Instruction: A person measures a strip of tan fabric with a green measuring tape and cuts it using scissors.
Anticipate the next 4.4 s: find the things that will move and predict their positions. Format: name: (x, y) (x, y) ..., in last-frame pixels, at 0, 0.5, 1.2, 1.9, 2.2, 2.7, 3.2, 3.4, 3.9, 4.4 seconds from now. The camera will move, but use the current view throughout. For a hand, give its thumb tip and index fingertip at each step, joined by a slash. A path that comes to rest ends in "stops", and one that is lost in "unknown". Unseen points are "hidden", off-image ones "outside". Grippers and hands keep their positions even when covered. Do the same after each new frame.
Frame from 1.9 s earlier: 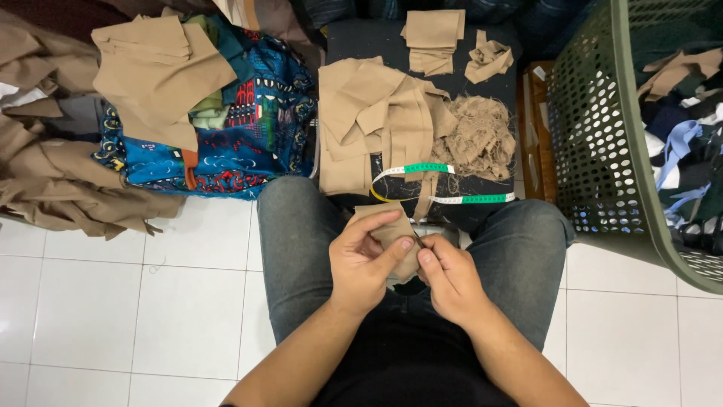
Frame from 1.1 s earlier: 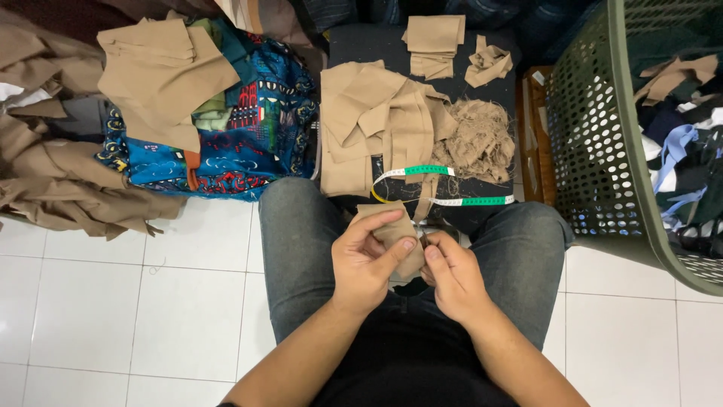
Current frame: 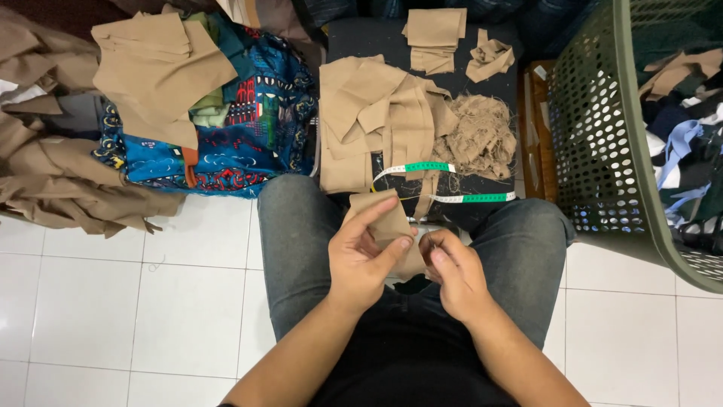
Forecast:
small dark scissors: (429, 226) (423, 243) (421, 242) (427, 238) (423, 241) stops
right hand: (438, 247)/(423, 258) (426, 251)/(415, 256) (424, 246)/(414, 254) (433, 245)/(421, 254) (426, 248)/(417, 255) (429, 248)/(417, 257) (425, 246)/(416, 251) stops

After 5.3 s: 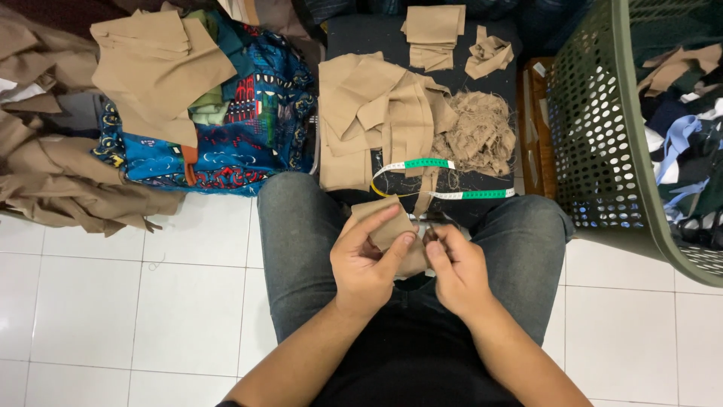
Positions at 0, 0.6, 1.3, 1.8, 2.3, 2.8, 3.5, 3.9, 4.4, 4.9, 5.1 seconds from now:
small dark scissors: (432, 234) (444, 246) (423, 230) (419, 239) stops
right hand: (434, 239)/(424, 246) (416, 250)/(425, 252) (435, 236)/(418, 239) (424, 242)/(412, 243) (429, 243)/(417, 248) (426, 243)/(415, 248) stops

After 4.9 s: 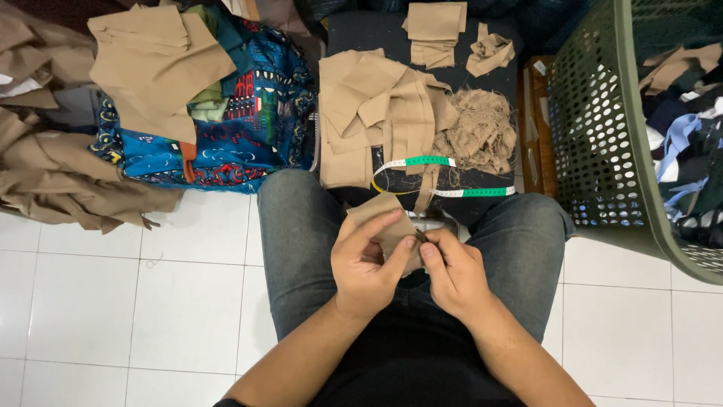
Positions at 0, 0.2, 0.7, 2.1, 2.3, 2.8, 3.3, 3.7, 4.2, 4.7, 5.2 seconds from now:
tan fabric strip: (392, 233) (393, 233) (395, 233) (384, 222) (385, 222) (386, 223) (386, 223) (386, 224) (390, 223) (401, 221) (404, 222)
small dark scissors: (423, 237) (423, 238) (432, 233) (426, 242) (425, 242) (426, 242) (426, 242) (426, 242) (442, 242) (450, 232) (459, 222)
left hand: (414, 237)/(398, 211) (412, 235)/(396, 211) (414, 235)/(397, 211) (405, 230)/(381, 194) (408, 233)/(383, 197) (409, 234)/(385, 198) (405, 233)/(383, 199) (407, 234)/(383, 200) (407, 233)/(387, 200) (421, 236)/(408, 199) (421, 241)/(411, 201)
right hand: (428, 242)/(417, 246) (426, 243)/(418, 245) (437, 239)/(426, 242) (426, 243)/(417, 245) (424, 244)/(418, 244) (421, 243)/(417, 244) (420, 242)/(416, 243) (420, 243)/(416, 245) (426, 241)/(427, 235) (426, 235)/(428, 231) (437, 226)/(433, 226)

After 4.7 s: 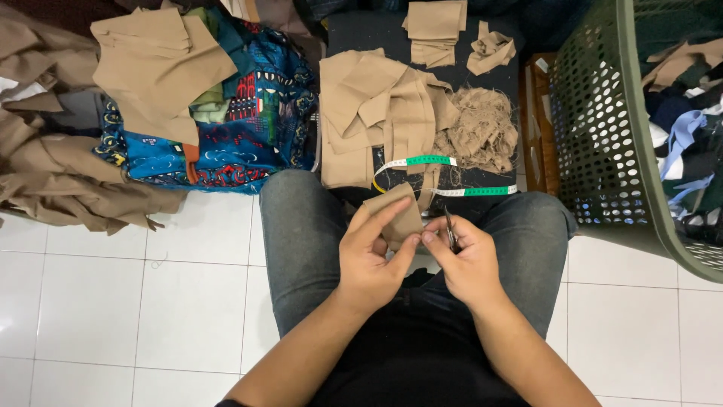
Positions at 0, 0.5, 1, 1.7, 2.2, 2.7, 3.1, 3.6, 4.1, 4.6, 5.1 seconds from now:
tan fabric strip: (400, 220) (402, 221) (403, 221) (401, 220) (402, 221) (392, 216) stops
small dark scissors: (450, 231) (459, 220) (457, 220) (458, 219) (456, 220) (432, 218) (427, 230) (420, 237) stops
left hand: (419, 234)/(406, 198) (420, 240)/(409, 200) (421, 236)/(408, 196) (419, 236)/(407, 197) (420, 238)/(408, 197) (412, 231)/(393, 189) (408, 230)/(383, 188) stops
right hand: (426, 234)/(427, 230) (436, 225)/(433, 225) (433, 227)/(432, 225) (438, 223)/(432, 224) (434, 226)/(433, 224) (457, 220)/(436, 219) (435, 233)/(420, 234) (423, 243)/(415, 247) stops

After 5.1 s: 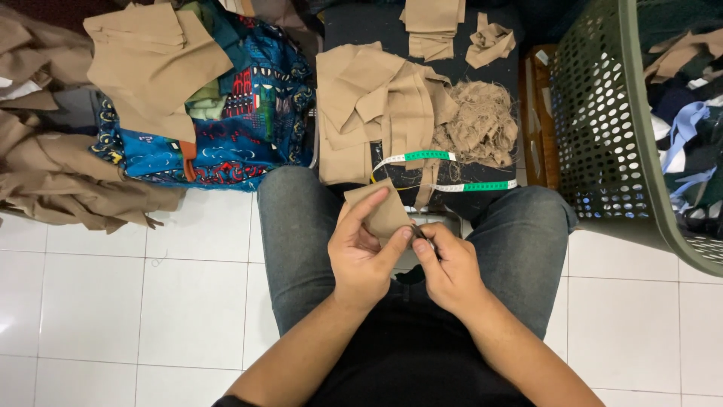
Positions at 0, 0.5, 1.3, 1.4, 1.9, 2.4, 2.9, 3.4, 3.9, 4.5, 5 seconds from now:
tan fabric strip: (384, 215) (383, 213) (386, 216) (386, 216) (386, 217) (403, 223) (409, 226) (403, 219) (393, 213) (380, 207) (370, 194)
small dark scissors: (419, 233) (422, 232) (421, 233) (421, 233) (419, 231) (448, 229) (454, 219) (439, 239) (426, 244) (424, 241) (435, 235)
left hand: (405, 227)/(378, 188) (404, 227)/(377, 187) (407, 228)/(382, 192) (408, 229)/(382, 193) (410, 229)/(382, 191) (426, 237)/(411, 203) (417, 230)/(420, 219) (402, 200)/(399, 219) (395, 216)/(392, 204) (392, 216)/(374, 178) (400, 223)/(350, 168)
right hand: (419, 236)/(412, 242) (425, 236)/(417, 243) (420, 237)/(413, 242) (420, 237)/(413, 242) (421, 237)/(415, 243) (426, 226)/(429, 213) (432, 220)/(434, 213) (418, 240)/(418, 236) (407, 253)/(409, 249) (408, 253)/(408, 249) (415, 243)/(416, 240)

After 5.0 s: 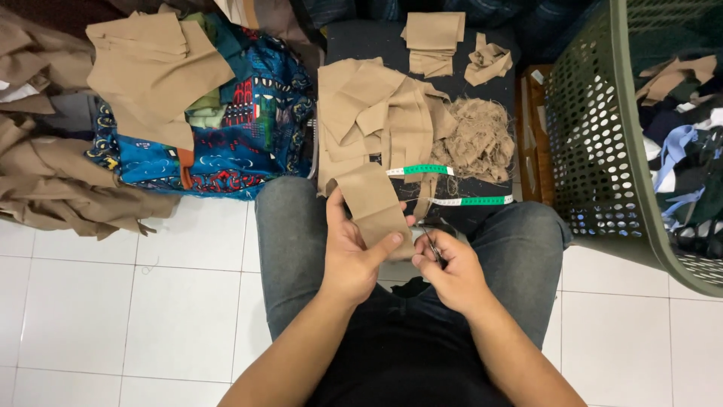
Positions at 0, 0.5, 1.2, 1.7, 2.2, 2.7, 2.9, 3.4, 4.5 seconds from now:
tan fabric strip: (372, 208) (370, 205) (376, 208) (378, 209) (382, 210) (386, 213) (389, 212) (391, 216) (399, 220)
small dark scissors: (435, 250) (441, 251) (455, 236) (453, 240) (457, 235) (464, 229) (457, 235) (455, 236) (459, 226)
left hand: (402, 238)/(352, 181) (413, 250)/(343, 183) (424, 255)/(343, 185) (432, 257)/(346, 183) (430, 260)/(350, 185) (429, 265)/(354, 190) (430, 267)/(355, 191) (429, 270)/(358, 188) (435, 278)/(364, 185)
right hand: (415, 257)/(416, 254) (419, 253)/(420, 252) (431, 240)/(429, 237) (423, 247)/(429, 242) (429, 239)/(432, 239) (435, 235)/(438, 236) (430, 238)/(432, 235) (426, 244)/(432, 241) (442, 231)/(437, 238)

